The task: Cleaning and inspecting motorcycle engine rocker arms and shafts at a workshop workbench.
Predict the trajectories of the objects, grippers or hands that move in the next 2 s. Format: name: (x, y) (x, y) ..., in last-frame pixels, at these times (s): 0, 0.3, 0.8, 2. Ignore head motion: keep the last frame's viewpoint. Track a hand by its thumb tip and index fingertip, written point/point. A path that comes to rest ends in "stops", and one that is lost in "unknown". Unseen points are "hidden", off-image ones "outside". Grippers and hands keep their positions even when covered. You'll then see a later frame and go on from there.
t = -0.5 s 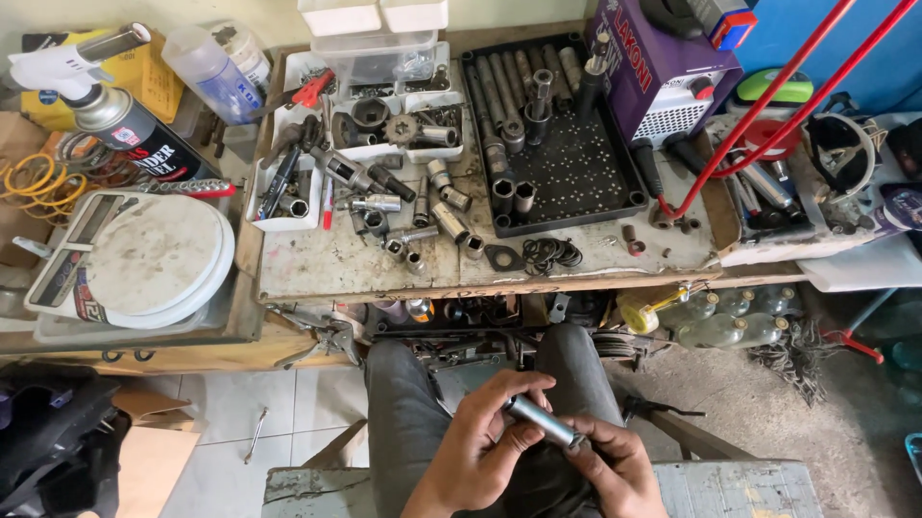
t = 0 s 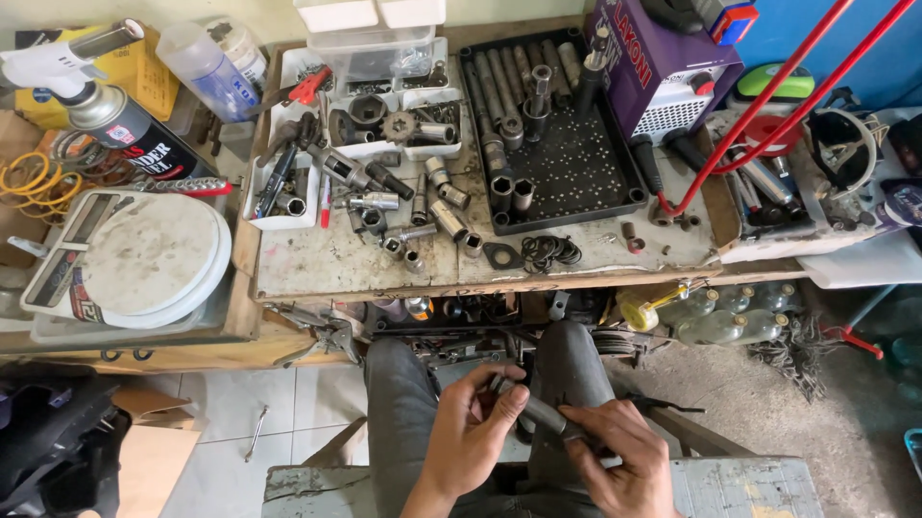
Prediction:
left hand: (527, 392)/(529, 382) (527, 407)/(529, 361) (519, 395)/(515, 351) (522, 402)/(519, 352)
right hand: (576, 450)/(568, 415) (572, 447)/(559, 421) (565, 444)/(556, 411) (564, 439)/(550, 407)

